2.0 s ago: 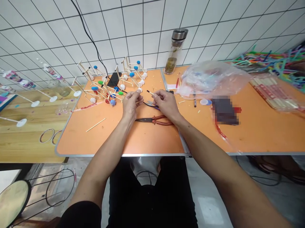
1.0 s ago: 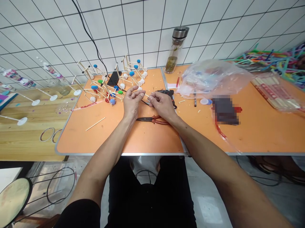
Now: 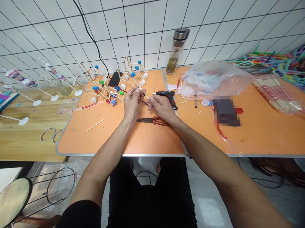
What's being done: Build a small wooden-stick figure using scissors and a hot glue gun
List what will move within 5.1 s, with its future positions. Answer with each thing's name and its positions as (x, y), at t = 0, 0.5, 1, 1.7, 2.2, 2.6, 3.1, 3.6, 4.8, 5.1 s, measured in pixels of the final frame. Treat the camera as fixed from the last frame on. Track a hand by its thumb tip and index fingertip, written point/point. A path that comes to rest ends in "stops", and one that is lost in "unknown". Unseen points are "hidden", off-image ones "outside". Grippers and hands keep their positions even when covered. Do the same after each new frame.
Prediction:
short wooden stick with black tips: (146, 97) (147, 99) (147, 100) (147, 100) (147, 101) (146, 100) (147, 98) (147, 100) (143, 112) (148, 112)
left hand: (141, 86)/(139, 88) (145, 91)/(138, 90) (148, 92)/(140, 90) (148, 93)/(142, 90) (147, 94)/(141, 91) (147, 93)/(141, 91) (139, 85)/(142, 88) (149, 92)/(144, 90) (145, 90)/(141, 89) (147, 86)/(141, 95)
right hand: (148, 95)/(148, 105) (152, 91)/(149, 100) (143, 101)/(148, 104) (144, 101)/(148, 105) (143, 101)/(148, 105) (145, 102)/(148, 105) (144, 99)/(147, 104) (144, 100)/(148, 106) (148, 108)/(148, 111) (150, 104)/(149, 107)

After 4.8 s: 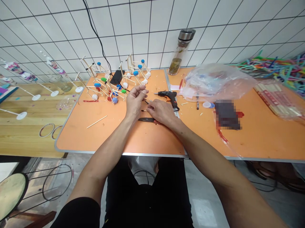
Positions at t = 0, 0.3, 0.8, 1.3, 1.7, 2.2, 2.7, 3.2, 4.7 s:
long wooden stick: (97, 122) (97, 122) (97, 122) (97, 122) (97, 122) (97, 122) (97, 122) (97, 122) (148, 98)
left hand: (148, 89)/(144, 88) (150, 85)/(144, 94) (148, 87)/(147, 92) (150, 92)/(146, 92) (152, 92)/(150, 88) (157, 92)/(152, 90) (146, 80)/(153, 90) (157, 87)/(159, 95) (149, 99)/(146, 104)
right hand: (150, 107)/(149, 110) (152, 103)/(151, 107) (153, 102)/(151, 105) (154, 100)/(151, 103) (153, 95)/(152, 94) (152, 98)/(152, 101) (161, 88)/(162, 95) (165, 84)/(162, 91) (167, 84)/(163, 85)

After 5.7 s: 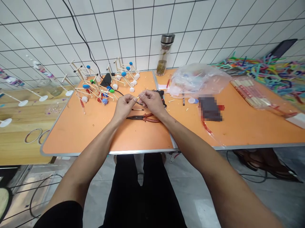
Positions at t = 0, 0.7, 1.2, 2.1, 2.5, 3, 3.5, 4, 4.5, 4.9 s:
long wooden stick: (137, 99) (139, 97) (136, 98) (139, 96) (140, 95) (136, 98) (136, 97) (136, 94) (135, 91) (134, 92)
left hand: (139, 97)/(134, 103) (139, 99)/(137, 103) (136, 99)/(137, 102) (138, 97)/(135, 102) (138, 97)/(138, 102) (137, 100)/(136, 102) (135, 99)/(134, 102) (133, 96)/(132, 98) (130, 92)/(127, 93) (127, 91)/(125, 95)
right hand: (136, 91)/(140, 99) (142, 87)/(145, 97) (137, 94)/(142, 98) (139, 87)/(144, 93) (141, 86)/(144, 93) (139, 91)/(140, 94) (135, 99)/(138, 96) (144, 87)/(146, 93) (146, 86)/(150, 90) (146, 84)/(148, 94)

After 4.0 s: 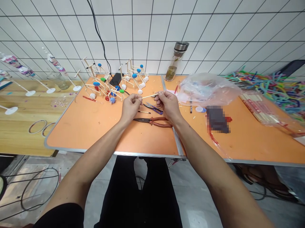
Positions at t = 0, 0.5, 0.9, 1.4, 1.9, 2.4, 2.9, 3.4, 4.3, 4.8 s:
long wooden stick: (148, 96) (147, 94) (146, 94) (145, 95) (144, 97) (147, 101) (135, 105) (111, 111) (119, 111) (114, 110)
left hand: (142, 98)/(142, 100) (140, 93)/(137, 94) (137, 92)/(134, 96) (137, 91)/(133, 96) (136, 94)/(133, 96) (146, 103)/(143, 106) (138, 102)/(131, 104) (109, 104)/(106, 110) (124, 114)/(122, 113) (117, 111)/(117, 114)
right hand: (156, 90)/(156, 96) (158, 90)/(160, 94) (158, 88)/(158, 98) (153, 93)/(156, 96) (150, 100)/(151, 101) (150, 96)/(154, 100) (142, 107)/(146, 111) (153, 98)/(153, 100) (153, 102)/(151, 103) (152, 102)/(151, 104)

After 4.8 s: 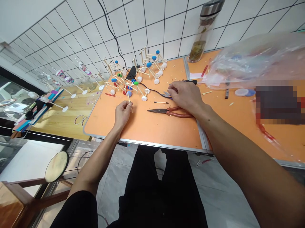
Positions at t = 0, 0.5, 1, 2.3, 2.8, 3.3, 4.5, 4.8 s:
long wooden stick: (130, 103) (133, 103) (119, 93) (121, 77) (121, 76) (121, 77) (152, 87) (151, 88)
left hand: (133, 103)/(133, 107) (135, 104)/(134, 106) (125, 93)/(121, 96) (125, 78)/(121, 80) (125, 78)/(121, 77) (125, 79)/(122, 77) (154, 93)/(154, 88) (153, 93)/(154, 88)
right hand: (169, 90)/(168, 92) (169, 89)/(168, 92) (170, 90)/(167, 92) (169, 90)/(167, 92) (169, 90)/(167, 92) (169, 91)/(167, 93) (178, 93)/(175, 95) (175, 115)/(174, 111)

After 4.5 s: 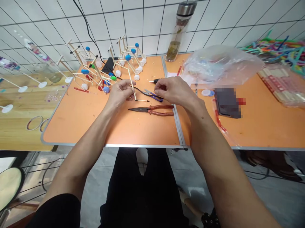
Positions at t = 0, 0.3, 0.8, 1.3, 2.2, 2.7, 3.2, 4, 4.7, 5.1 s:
long wooden stick: (132, 84) (131, 85) (128, 82) (128, 82) (134, 89) (134, 89) (135, 91) (135, 91) (135, 92) (135, 87)
red-handled pliers: (152, 110) (150, 111) (151, 106) (163, 71) (147, 82) (144, 86) (144, 87) (145, 88) (146, 88) (148, 85)
left hand: (135, 91)/(135, 86) (134, 91)/(134, 85) (130, 89)/(132, 83) (130, 90)/(132, 84) (133, 96)/(140, 90) (133, 98)/(141, 92) (133, 98)/(141, 92) (133, 98)/(142, 93) (135, 98)/(143, 93) (140, 86)/(137, 92)
right hand: (158, 92)/(155, 94) (156, 114)/(154, 110) (154, 107)/(156, 108) (161, 86)/(160, 80) (147, 90)/(148, 91) (149, 93)/(146, 93) (149, 92)/(146, 94) (148, 91)/(147, 95) (150, 94)/(151, 97) (148, 90)/(150, 92)

